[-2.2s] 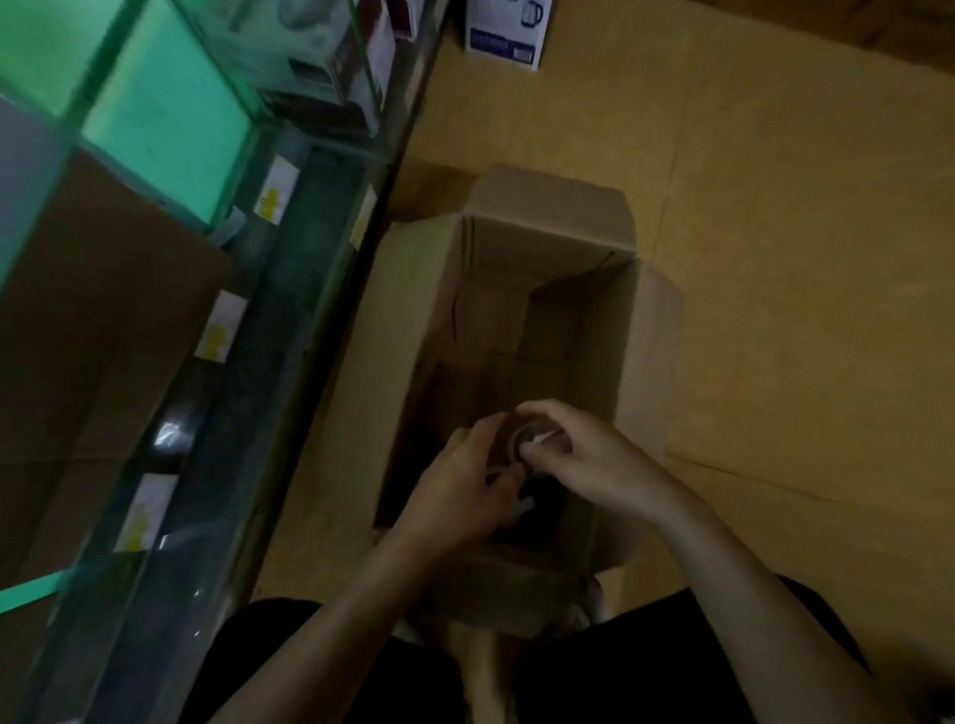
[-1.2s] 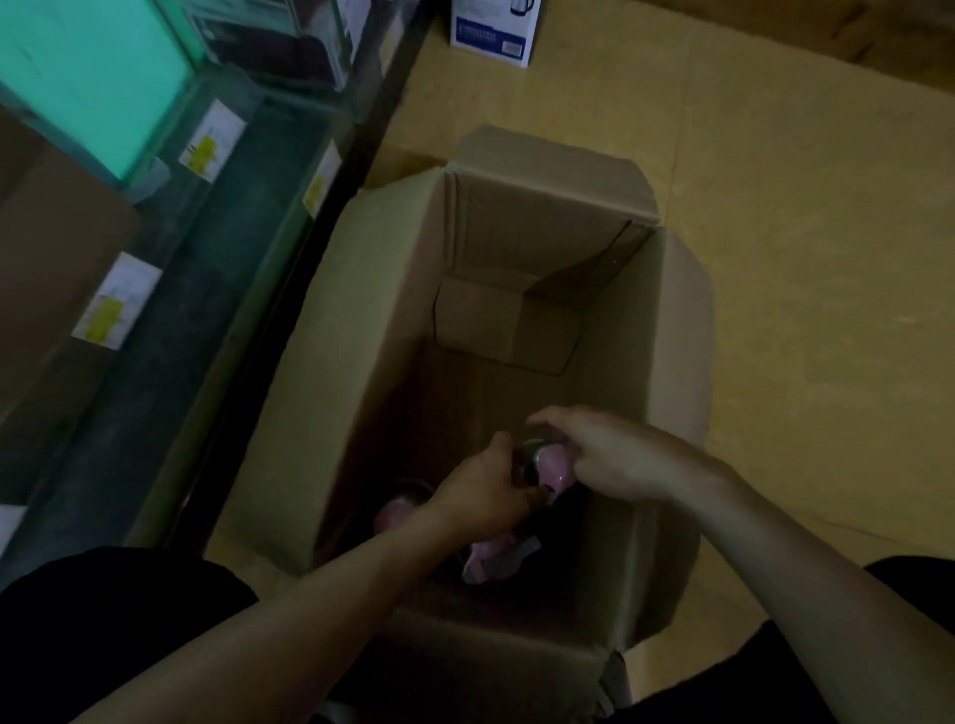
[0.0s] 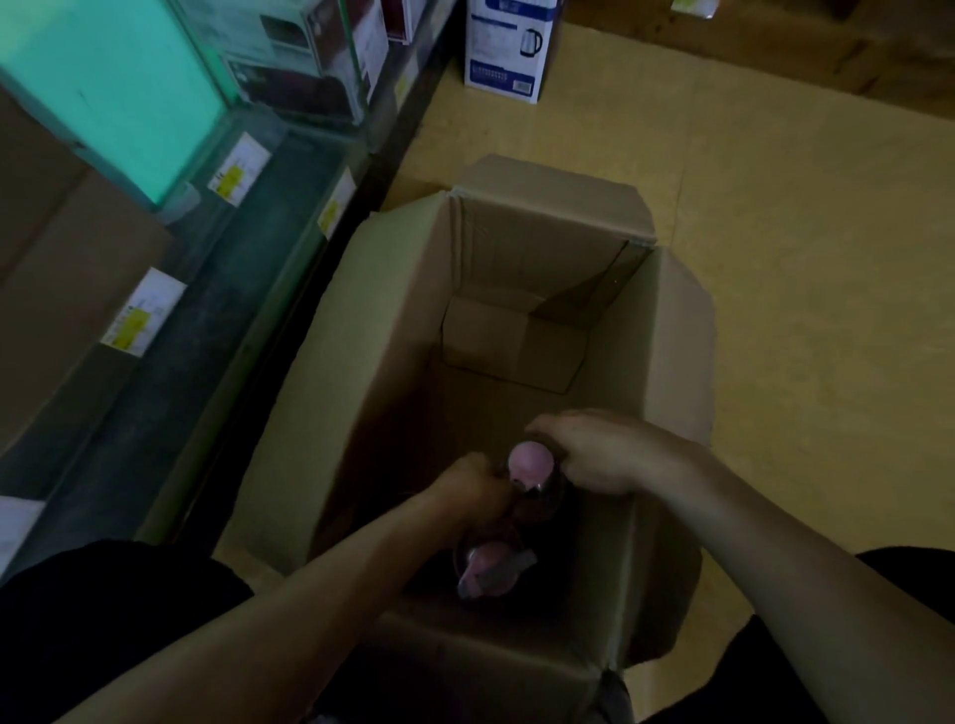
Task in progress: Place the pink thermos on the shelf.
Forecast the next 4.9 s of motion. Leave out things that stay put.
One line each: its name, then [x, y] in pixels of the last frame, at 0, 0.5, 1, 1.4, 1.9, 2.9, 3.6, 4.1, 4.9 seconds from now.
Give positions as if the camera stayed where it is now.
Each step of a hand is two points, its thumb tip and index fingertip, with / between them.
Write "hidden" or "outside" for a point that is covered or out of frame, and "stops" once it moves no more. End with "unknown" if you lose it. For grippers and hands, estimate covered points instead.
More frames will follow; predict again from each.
pink thermos with steel lid: [533, 478] [491, 434] [471, 416] [455, 422] [466, 383] hidden hidden hidden hidden
left hand: [524, 491]/[513, 501] [479, 421]/[472, 441] [452, 371]/[451, 384] [416, 328]/[430, 351] [424, 385]/[457, 370] unknown
right hand: [554, 463]/[523, 423] [518, 462]/[506, 391] [476, 421]/[487, 356] [441, 421]/[457, 365] [477, 386]/[479, 339] unknown

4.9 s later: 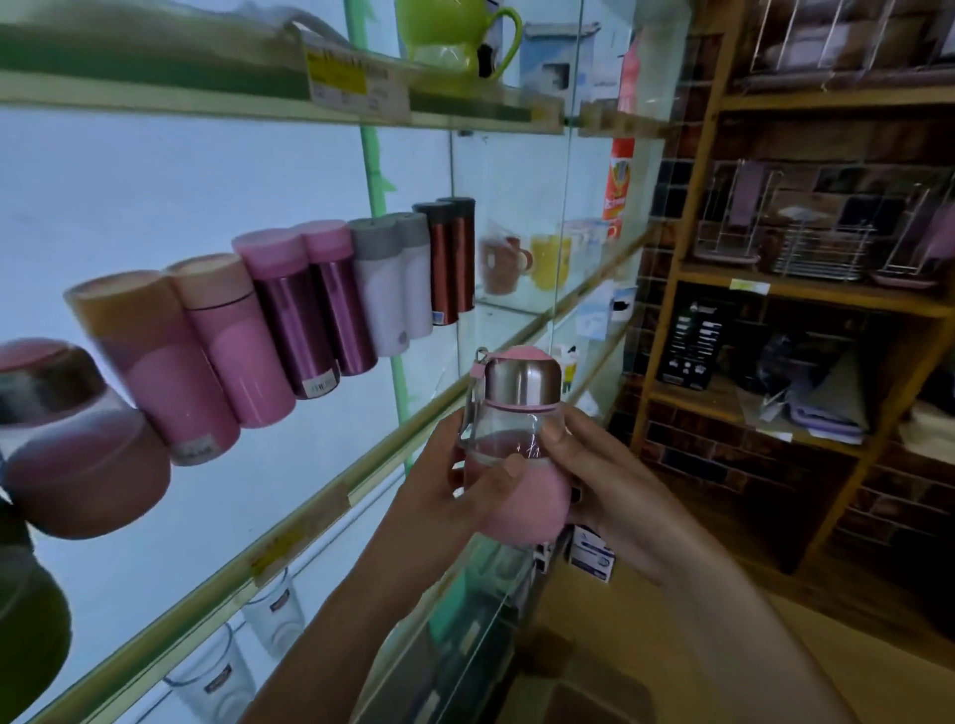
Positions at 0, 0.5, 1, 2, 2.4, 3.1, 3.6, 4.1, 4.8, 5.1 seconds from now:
pink thermos with steel lid: [518, 446] [481, 378] [312, 398] [127, 449] [135, 457] [120, 473] [109, 484] stops
left hand: [520, 459]/[504, 402] [472, 392]/[445, 343] [317, 413]/[276, 367] [210, 470]/[80, 405] [209, 466]/[15, 420] [218, 562]/[73, 499] [207, 560]/[58, 503] [211, 558]/[71, 497] [307, 468]/[266, 395] [374, 452]/[356, 382]
right hand: [542, 422]/[520, 401] [486, 351]/[451, 341] [324, 372]/[283, 362] [144, 466]/[107, 403] [159, 477]/[116, 411] [158, 480]/[126, 424] [166, 504]/[125, 428] [165, 512]/[131, 429] [289, 445]/[257, 399] [368, 427]/[344, 391]

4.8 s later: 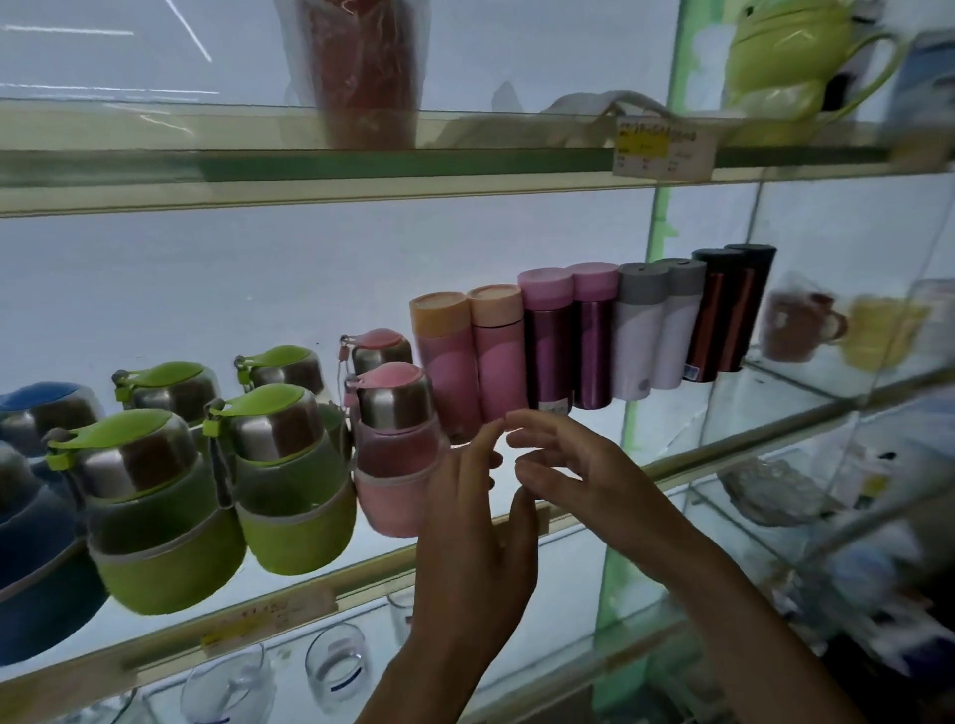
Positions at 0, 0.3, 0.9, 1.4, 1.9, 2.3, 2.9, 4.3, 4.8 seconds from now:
left hand: [527, 489]/[513, 418] [587, 500]/[589, 429] [712, 647]/[726, 583] outside outside outside outside outside outside
right hand: [518, 464]/[506, 417] [588, 474]/[577, 432] [712, 636]/[714, 591] outside outside outside outside outside outside

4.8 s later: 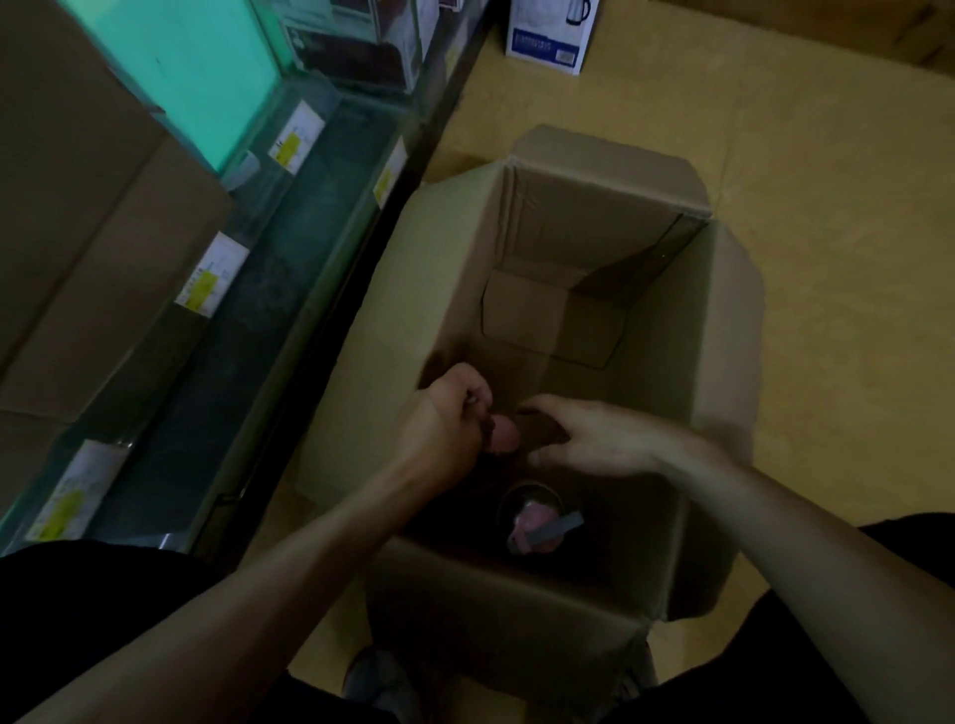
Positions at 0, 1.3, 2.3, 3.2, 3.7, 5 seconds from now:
pink thermos with steel lid: [497, 436] [530, 386] [540, 373] [550, 387] hidden hidden
left hand: [479, 407]/[488, 405] [458, 336]/[486, 331] [550, 409]/[524, 323] [607, 347]/[522, 306] unknown
right hand: [527, 454]/[514, 401] [527, 405]/[535, 326] [544, 312]/[551, 299] [570, 276]/[538, 262] unknown

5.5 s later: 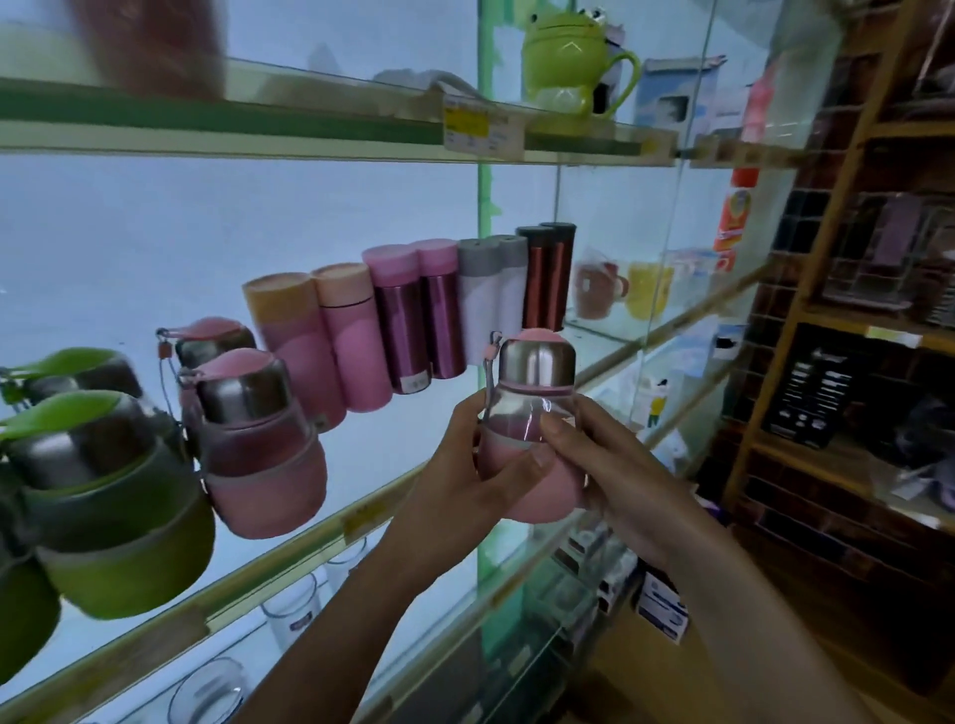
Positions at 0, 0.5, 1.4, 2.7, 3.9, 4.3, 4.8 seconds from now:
pink thermos with steel lid: [533, 427] [439, 388] [374, 395] [363, 400] [347, 415] stops
left hand: [547, 453]/[518, 396] [475, 412]/[432, 354] [414, 405]/[358, 354] [407, 465]/[361, 387] [462, 439]/[444, 391] [518, 457]/[515, 405] [596, 597]/[593, 540]
right hand: [544, 415]/[524, 387] [461, 374]/[435, 354] [379, 385]/[359, 358] [383, 396]/[358, 366] [452, 408]/[437, 369] [520, 441]/[515, 403] [591, 588]/[595, 554]

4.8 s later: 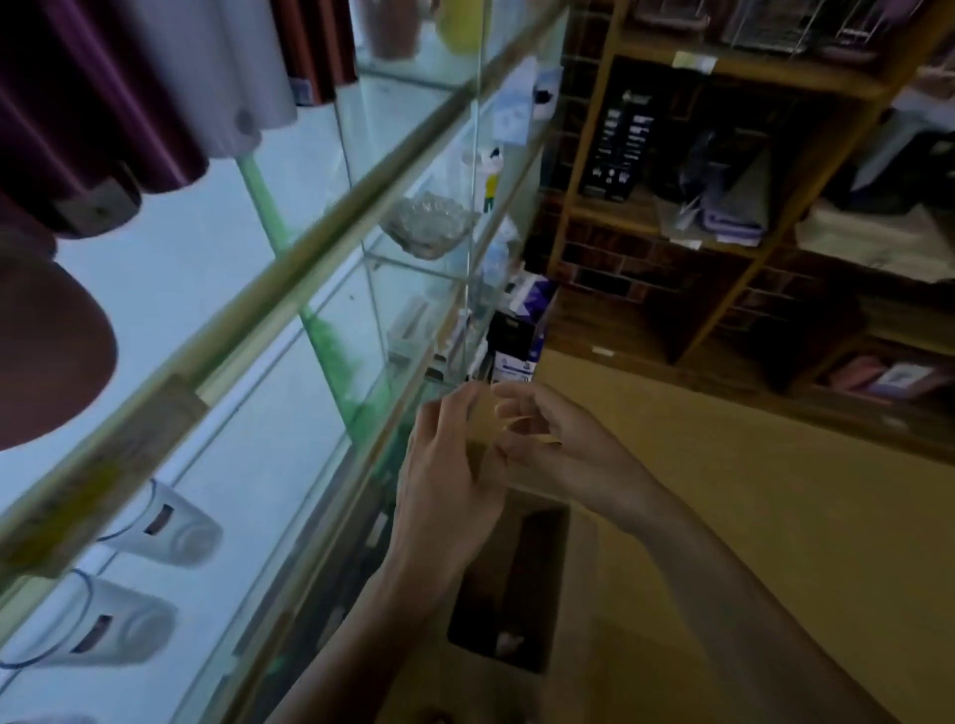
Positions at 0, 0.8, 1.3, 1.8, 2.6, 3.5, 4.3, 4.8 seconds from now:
pink thermos with steel lid: [509, 643] [509, 643] [509, 643] [509, 643] [514, 635] [512, 610] [516, 584] [522, 581]
left hand: [502, 437]/[486, 376] [546, 575]/[533, 543] [520, 599]/[514, 575] [518, 619]/[516, 599] [517, 636]/[508, 624] [497, 585]/[508, 590] [503, 566]/[509, 566] [516, 570]/[525, 557]
right hand: [496, 431]/[489, 390] [551, 566]/[549, 544] [523, 607]/[522, 587] [521, 611]/[515, 592] [522, 623]/[513, 602] [513, 624]/[514, 594] [514, 592]/[526, 564] [525, 572]/[532, 554]

